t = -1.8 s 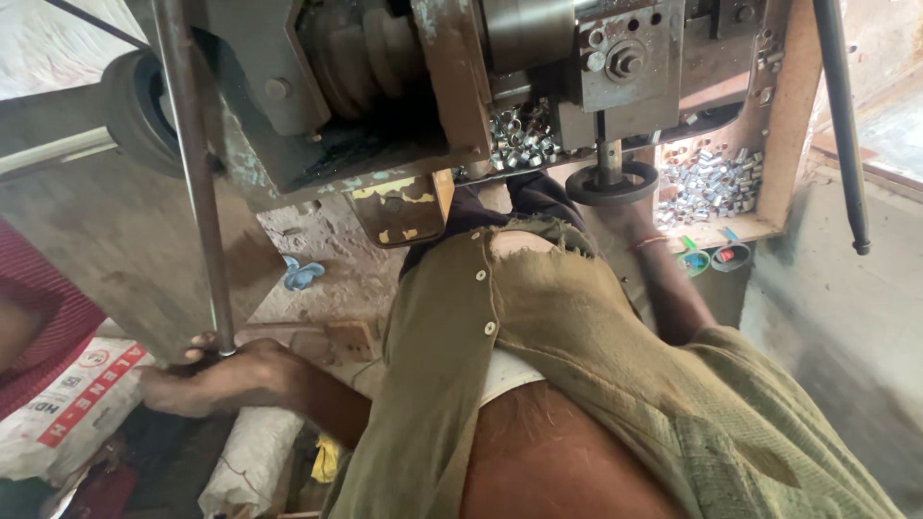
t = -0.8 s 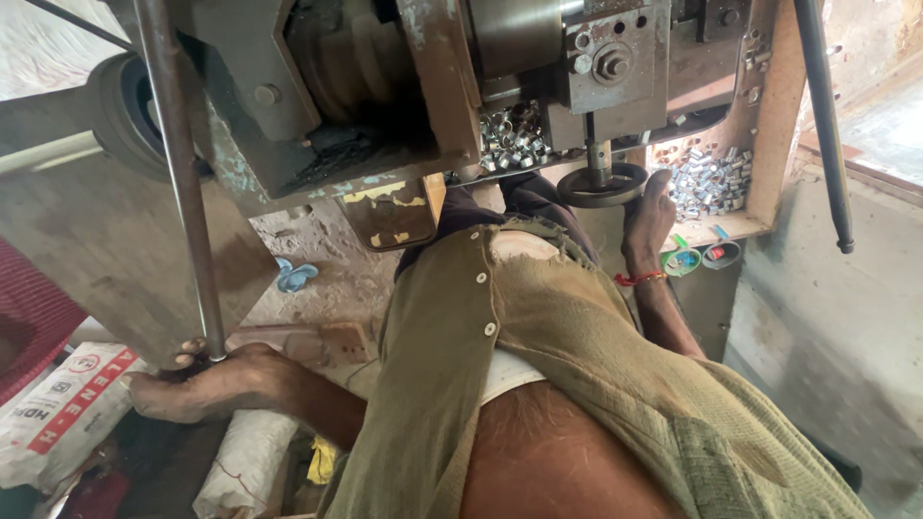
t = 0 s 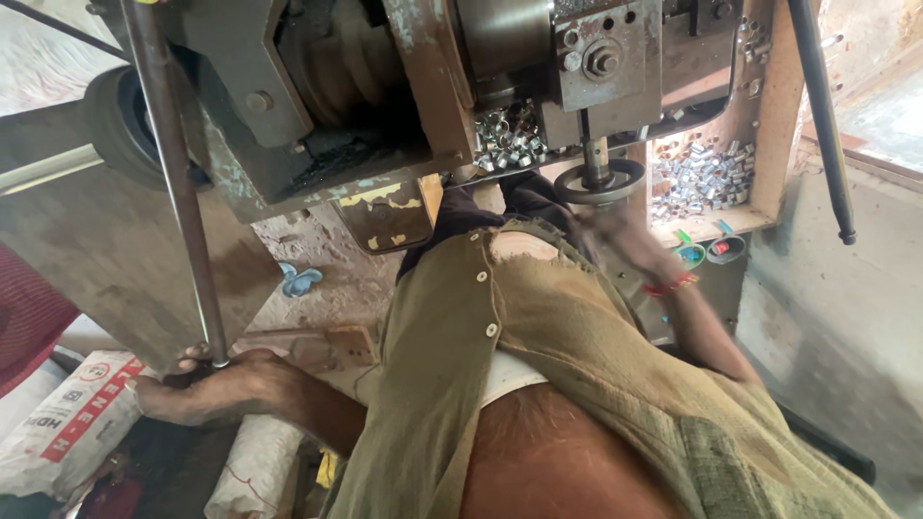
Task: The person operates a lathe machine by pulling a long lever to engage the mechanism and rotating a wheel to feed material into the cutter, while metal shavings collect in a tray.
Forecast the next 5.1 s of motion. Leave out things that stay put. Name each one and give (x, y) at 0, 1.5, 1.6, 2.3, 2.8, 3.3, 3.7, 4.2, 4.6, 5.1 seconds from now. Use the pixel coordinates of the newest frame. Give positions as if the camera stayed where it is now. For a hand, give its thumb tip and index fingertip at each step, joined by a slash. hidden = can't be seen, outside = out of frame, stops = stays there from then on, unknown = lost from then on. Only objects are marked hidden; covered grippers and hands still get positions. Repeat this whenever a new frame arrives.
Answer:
left hand: (141, 393)/(146, 365) (126, 393)/(121, 367) (128, 395)/(120, 369) (144, 392)/(155, 364) (139, 393)/(135, 366) (131, 391)/(140, 366) (129, 395)/(133, 364) (136, 393)/(135, 364) (147, 400)/(153, 371) (141, 401)/(146, 372)
right hand: (588, 204)/(578, 198) (670, 167)/(629, 203) (670, 165)/(631, 205) (567, 200)/(567, 186) (617, 198)/(605, 177) (660, 170)/(617, 174) (673, 165)/(631, 198) (616, 193)/(603, 192) (588, 190)/(578, 181) (576, 202)/(569, 195)

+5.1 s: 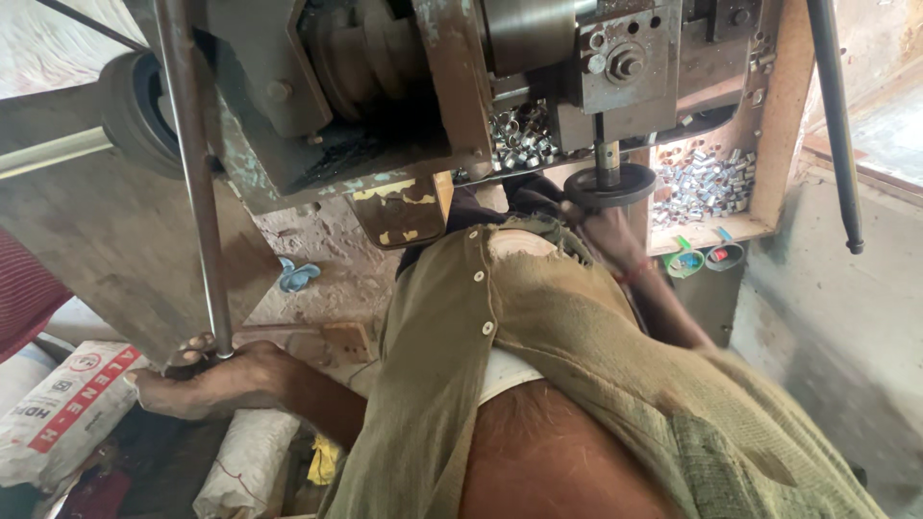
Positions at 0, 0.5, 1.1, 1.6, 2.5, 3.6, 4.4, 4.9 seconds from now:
left hand: (143, 386)/(149, 357) (141, 385)/(150, 352) (142, 377)/(138, 349) (156, 384)/(162, 355) (146, 385)/(148, 360) (148, 381)/(157, 357) (158, 375)/(151, 360) (151, 381)/(152, 355)
right hand: (583, 204)/(577, 197) (683, 174)/(629, 192) (582, 190)/(580, 189) (595, 190)/(587, 184) (671, 172)/(625, 169) (573, 202)/(573, 204) (597, 202)/(587, 197) (685, 169)/(636, 184)

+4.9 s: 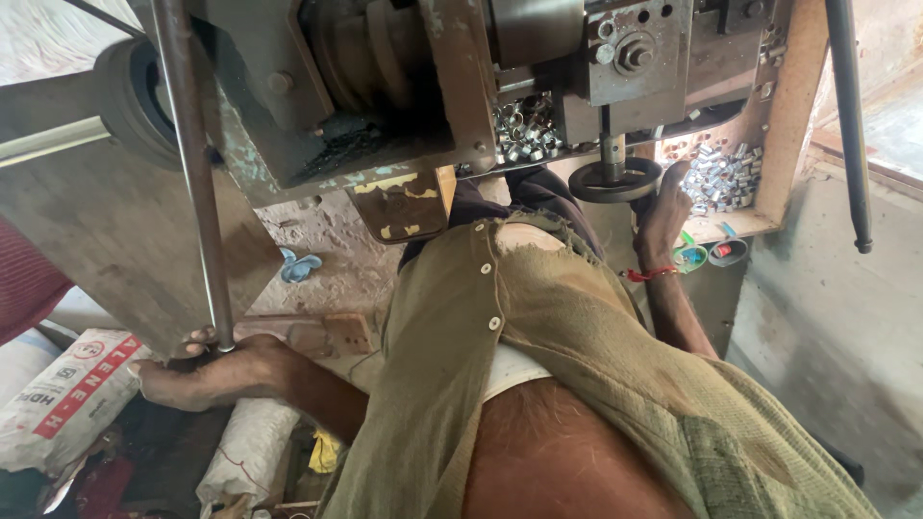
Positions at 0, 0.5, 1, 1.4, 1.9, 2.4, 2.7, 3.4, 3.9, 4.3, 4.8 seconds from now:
right hand: (690, 162)/(640, 178) (602, 185)/(593, 181) (599, 179)/(587, 177) (611, 191)/(613, 186) (681, 171)/(633, 169) (637, 180)/(614, 183) (626, 183)/(614, 183) (606, 205)/(597, 211) (655, 172)/(621, 173) (686, 156)/(636, 163) (632, 183)/(616, 188)

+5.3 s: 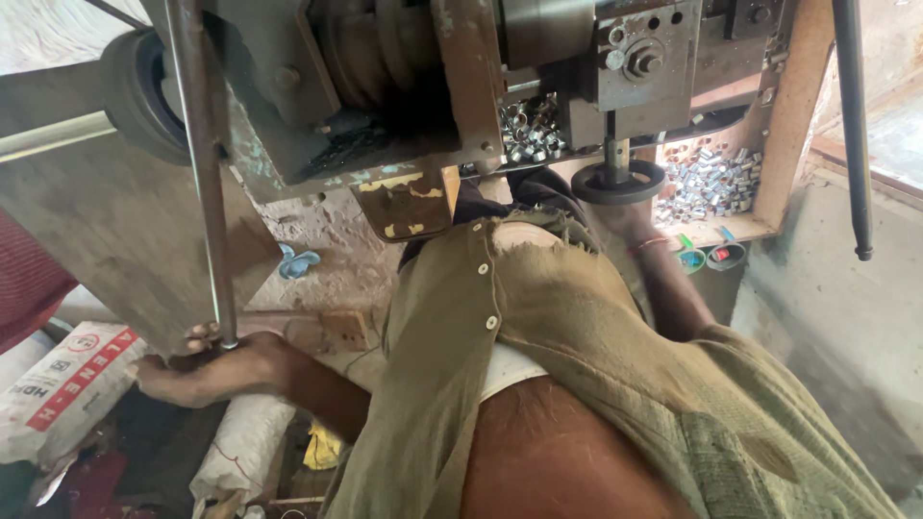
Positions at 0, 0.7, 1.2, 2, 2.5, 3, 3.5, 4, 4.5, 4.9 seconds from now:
right hand: (579, 190)/(577, 186) (665, 176)/(629, 170) (642, 185)/(619, 187) (598, 183)/(591, 178) (588, 201)/(580, 191) (688, 170)/(640, 171) (584, 187)/(578, 188) (601, 182)/(586, 176) (608, 192)/(604, 181) (676, 175)/(633, 177)

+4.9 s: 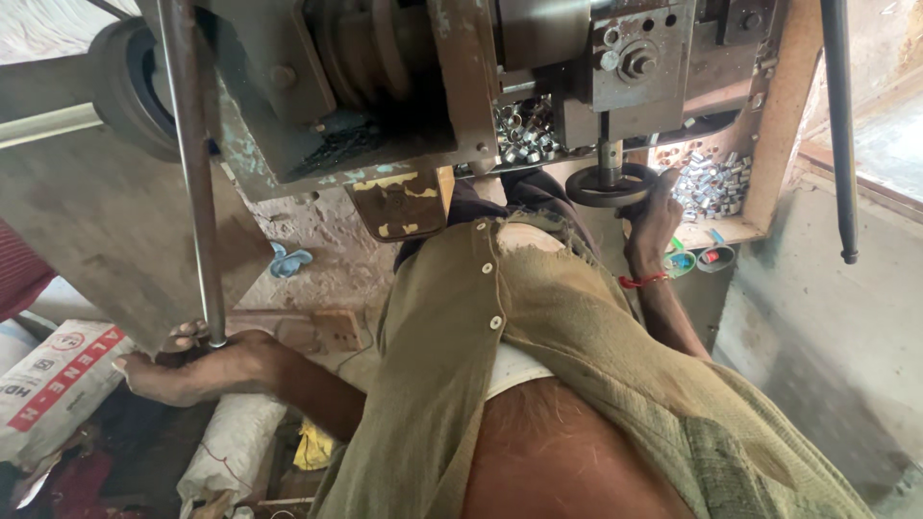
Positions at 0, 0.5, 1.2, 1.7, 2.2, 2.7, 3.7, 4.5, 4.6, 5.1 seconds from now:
left hand: (135, 370)/(138, 341) (144, 376)/(138, 344) (148, 374)/(145, 340) (133, 370)/(138, 337) (136, 368)/(137, 335) (147, 367)/(140, 340) (143, 357)/(140, 340) (156, 361)/(144, 347) (153, 358)/(141, 346) (134, 364)/(131, 336)
right hand: (672, 176)/(629, 178) (616, 193)/(604, 199) (594, 184)/(584, 181) (596, 191)/(591, 183) (686, 175)/(634, 170) (575, 192)/(574, 189) (634, 192)/(617, 177) (688, 161)/(633, 171) (684, 167)/(634, 174) (627, 208)/(610, 207)

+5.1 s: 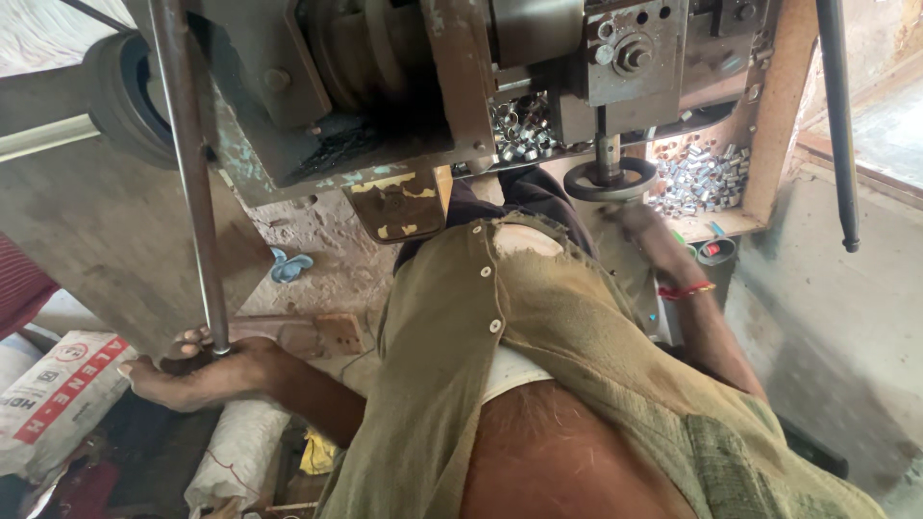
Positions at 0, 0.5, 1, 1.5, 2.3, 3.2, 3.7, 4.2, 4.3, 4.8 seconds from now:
left hand: (127, 378)/(123, 349) (139, 375)/(132, 350) (151, 369)/(132, 353) (157, 358)/(139, 357) (179, 373)/(151, 361) (142, 380)/(141, 351) (155, 360)/(136, 357) (134, 385)/(140, 350) (149, 389)/(152, 355) (141, 388)/(141, 353)
right hand: (619, 205)/(601, 205) (570, 200)/(570, 189) (616, 184)/(593, 193) (680, 161)/(625, 181) (589, 183)/(583, 178) (661, 169)/(620, 170) (658, 170)/(614, 185) (597, 213)/(587, 218) (576, 193)/(575, 198) (619, 202)/(609, 185)

